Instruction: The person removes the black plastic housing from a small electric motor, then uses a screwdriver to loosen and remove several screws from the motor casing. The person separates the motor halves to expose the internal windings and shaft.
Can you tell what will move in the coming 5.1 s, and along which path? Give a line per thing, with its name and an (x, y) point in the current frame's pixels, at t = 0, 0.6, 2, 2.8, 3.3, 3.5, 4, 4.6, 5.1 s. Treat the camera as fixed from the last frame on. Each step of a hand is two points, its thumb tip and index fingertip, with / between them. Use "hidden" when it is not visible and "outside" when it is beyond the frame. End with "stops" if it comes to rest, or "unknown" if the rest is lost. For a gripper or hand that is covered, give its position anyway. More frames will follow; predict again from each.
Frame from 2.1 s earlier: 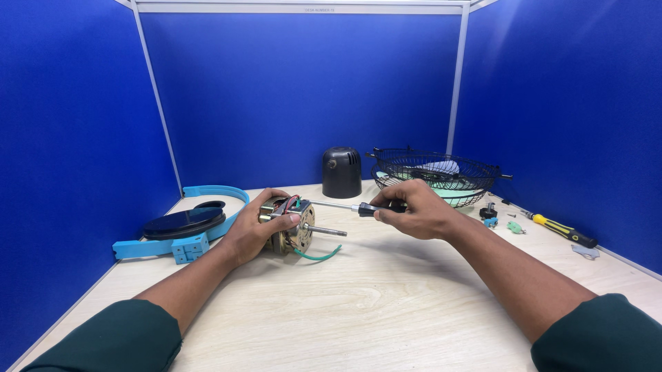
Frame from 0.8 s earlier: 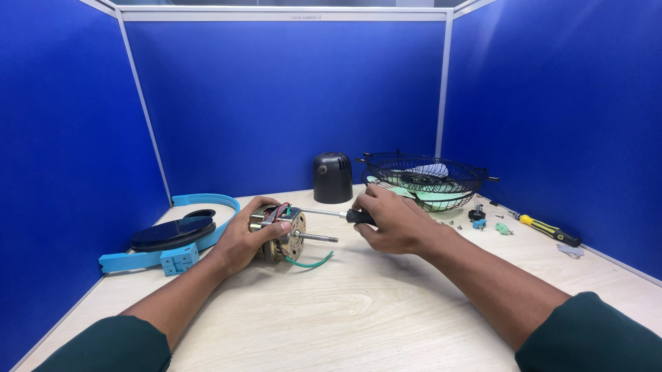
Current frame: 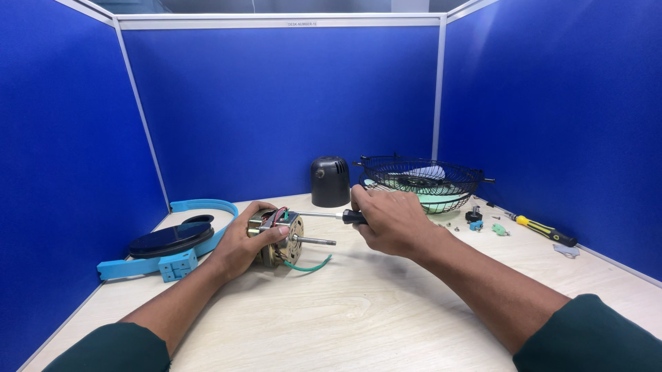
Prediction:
black-handled screwdriver: (355, 217) (354, 219) (355, 219) (355, 219) (355, 221) (355, 219) (357, 221) (370, 232) (375, 243)
right hand: (361, 226)/(364, 212) (357, 230)/(367, 215) (360, 229)/(370, 213) (362, 229)/(370, 214) (359, 232)/(367, 216) (354, 232)/(364, 215) (368, 227)/(367, 213) (385, 242)/(386, 235) (388, 249)/(396, 249)

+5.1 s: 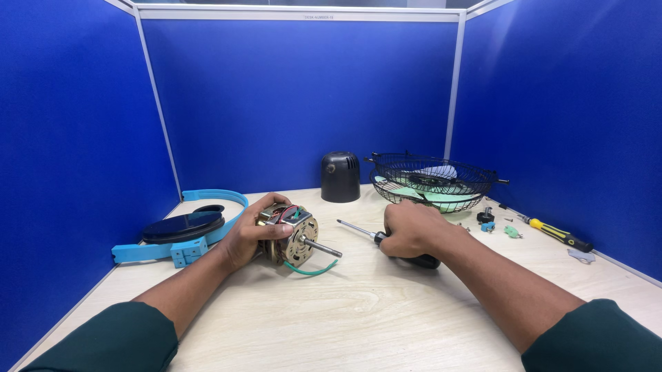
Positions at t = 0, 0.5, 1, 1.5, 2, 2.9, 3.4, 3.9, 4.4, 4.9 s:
metal electric motor: (290, 235) (300, 239) (301, 243) (300, 243) (301, 246) (299, 242) stops
long motor casing screw: hidden hidden hidden hidden (317, 202) (415, 222) (458, 231) hidden hidden hidden
left hand: (287, 231)/(293, 210) (303, 242)/(303, 213) (300, 207)/(303, 210) (302, 203)/(304, 206) (311, 209)/(317, 211) (297, 210)/(311, 218) stops
right hand: (399, 247)/(406, 247) (342, 216)/(345, 218) (320, 213)/(323, 228) (333, 212)/(332, 220) (319, 211)/(315, 202) (406, 220)/(407, 222) (462, 231)/(462, 226) (387, 211)/(388, 207) (395, 212)/(423, 233) (392, 233)/(408, 228)

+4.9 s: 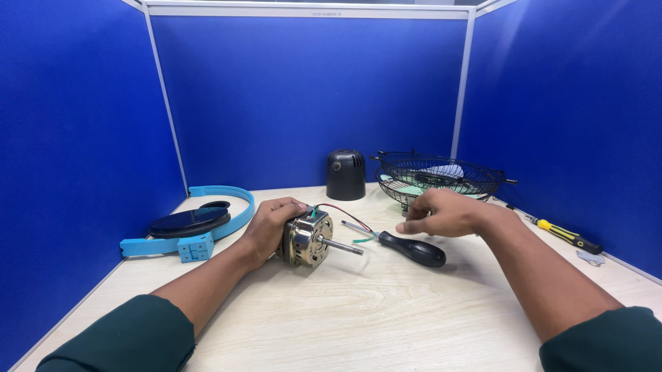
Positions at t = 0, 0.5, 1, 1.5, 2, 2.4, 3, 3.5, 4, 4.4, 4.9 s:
metal electric motor: (307, 237) (285, 225) stops
black-handled screwdriver: (396, 244) (402, 214) (381, 220) (376, 223) (376, 222) stops
left hand: (301, 205)/(313, 215) (273, 194)/(282, 193) (275, 211)/(286, 198) (278, 212)/(287, 202) stops
right hand: (398, 231)/(414, 227) (411, 209)/(411, 216) (395, 217)/(390, 222) (390, 221)/(384, 225) (390, 221)/(384, 225) (383, 220)/(381, 222) (382, 232)/(386, 226) stops

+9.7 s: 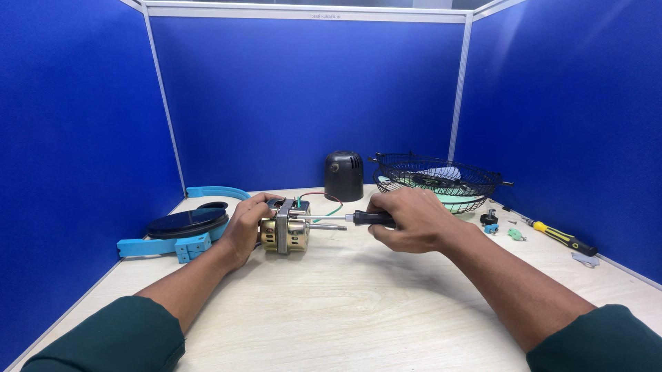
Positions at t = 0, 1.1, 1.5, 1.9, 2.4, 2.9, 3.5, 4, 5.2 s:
metal electric motor: (284, 227) (285, 227) (284, 228) (285, 227) (286, 227) (298, 228) stops
black-handled screwdriver: (369, 218) (371, 221) (372, 226) (386, 237) (388, 250) stops
long motor casing screw: hidden (299, 216) (298, 219) (298, 218) (300, 218) (308, 219) (336, 216) (442, 222) (450, 232)
left hand: (272, 211)/(286, 205) (274, 213)/(286, 205) (276, 213)/(287, 206) (276, 213)/(288, 206) (276, 214)/(287, 205) (288, 214)/(298, 208) (295, 219)/(304, 208) (294, 219)/(302, 209) (288, 219)/(300, 206)
right hand: (376, 233)/(383, 223) (373, 234)/(382, 221) (381, 240)/(384, 230) (399, 254)/(396, 239) (361, 234)/(366, 225) (311, 230)/(314, 222) (354, 222)/(352, 223) (447, 224)/(447, 221) (295, 260)/(293, 257)

